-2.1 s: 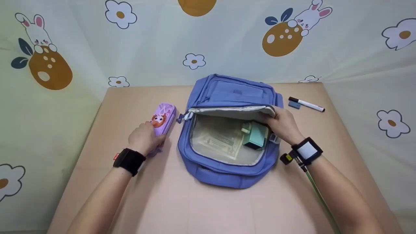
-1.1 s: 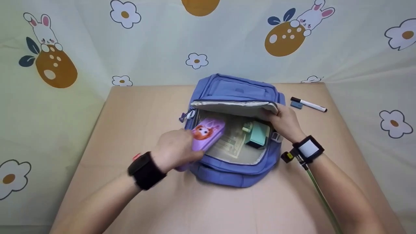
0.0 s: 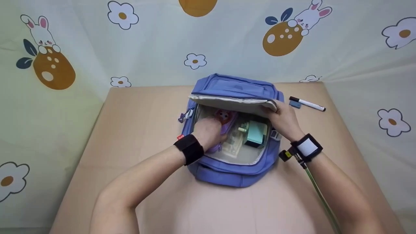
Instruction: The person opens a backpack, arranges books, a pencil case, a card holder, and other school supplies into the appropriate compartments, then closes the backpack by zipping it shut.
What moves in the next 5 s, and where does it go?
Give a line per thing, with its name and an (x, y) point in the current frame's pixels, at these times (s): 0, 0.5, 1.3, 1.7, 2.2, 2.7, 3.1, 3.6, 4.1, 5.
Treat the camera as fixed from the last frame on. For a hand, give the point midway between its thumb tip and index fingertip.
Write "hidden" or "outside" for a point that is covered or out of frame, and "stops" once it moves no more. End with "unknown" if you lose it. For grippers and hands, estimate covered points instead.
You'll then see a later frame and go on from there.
purple pencil case: (222, 126) (223, 120) (214, 139) (214, 139) hidden hidden hidden hidden hidden hidden
left hand: (219, 135) (225, 132) (215, 120) (214, 132) (212, 149) (208, 156) (215, 159) (243, 166) (240, 167) (239, 168)
right hand: (259, 108) (260, 108) (259, 118) (262, 128) (262, 150) (258, 157) (255, 161) (259, 154) (274, 126) (275, 128)

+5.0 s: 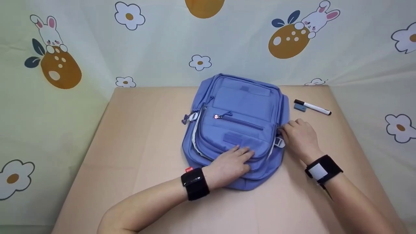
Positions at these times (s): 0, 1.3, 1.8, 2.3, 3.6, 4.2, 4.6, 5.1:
left hand: (242, 171) (258, 160) (267, 156) (265, 158) (259, 161) (258, 163) (249, 166) (249, 165)
right hand: (280, 132) (278, 137) (277, 137) (277, 141) (276, 150) (273, 154) stops

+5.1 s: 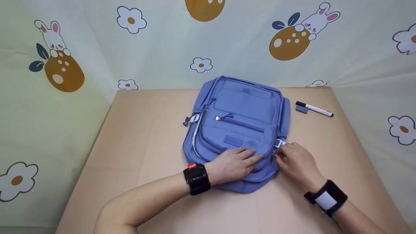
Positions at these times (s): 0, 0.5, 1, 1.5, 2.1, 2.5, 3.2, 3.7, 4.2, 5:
left hand: (250, 167) (249, 167) (249, 168) (232, 167) (234, 165) (234, 165) (235, 164) (222, 164) (216, 161) (216, 160)
right hand: (276, 157) (273, 163) (267, 171) (269, 170) (267, 172) (267, 173) (258, 178) (259, 179) (257, 179) (233, 175)

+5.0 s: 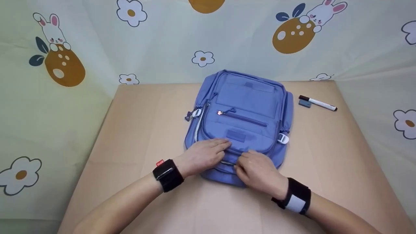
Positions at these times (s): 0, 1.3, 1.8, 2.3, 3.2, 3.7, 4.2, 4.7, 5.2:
left hand: (218, 154) (208, 152) (209, 151) (208, 154) (226, 173) (220, 165) (218, 166) (217, 165) (199, 155)
right hand: (235, 169) (234, 169) (226, 166) (224, 167) (247, 165) stops

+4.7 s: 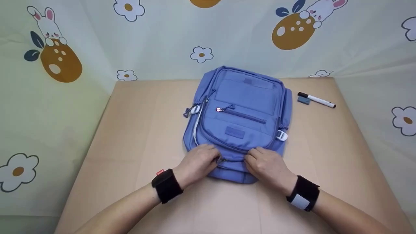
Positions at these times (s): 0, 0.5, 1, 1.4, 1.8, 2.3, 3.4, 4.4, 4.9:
left hand: (215, 162) (198, 151) (197, 154) (198, 151) (196, 151) (193, 145) (188, 138) (188, 121) (188, 121)
right hand: (245, 161) (245, 161) (239, 161) (226, 160) (230, 159) (230, 159) (220, 156) (220, 155) (208, 151)

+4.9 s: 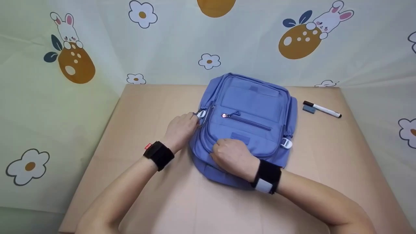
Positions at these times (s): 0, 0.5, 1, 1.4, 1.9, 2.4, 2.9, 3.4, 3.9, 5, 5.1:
left hand: (194, 125) (194, 125) (196, 121) (198, 113) (201, 107) (203, 102) (202, 104) (208, 106) (208, 108) stops
right hand: (213, 155) (206, 150) (207, 150) (207, 150) (207, 151) (207, 151) (207, 154) (214, 157) (226, 139) (207, 136) (207, 136)

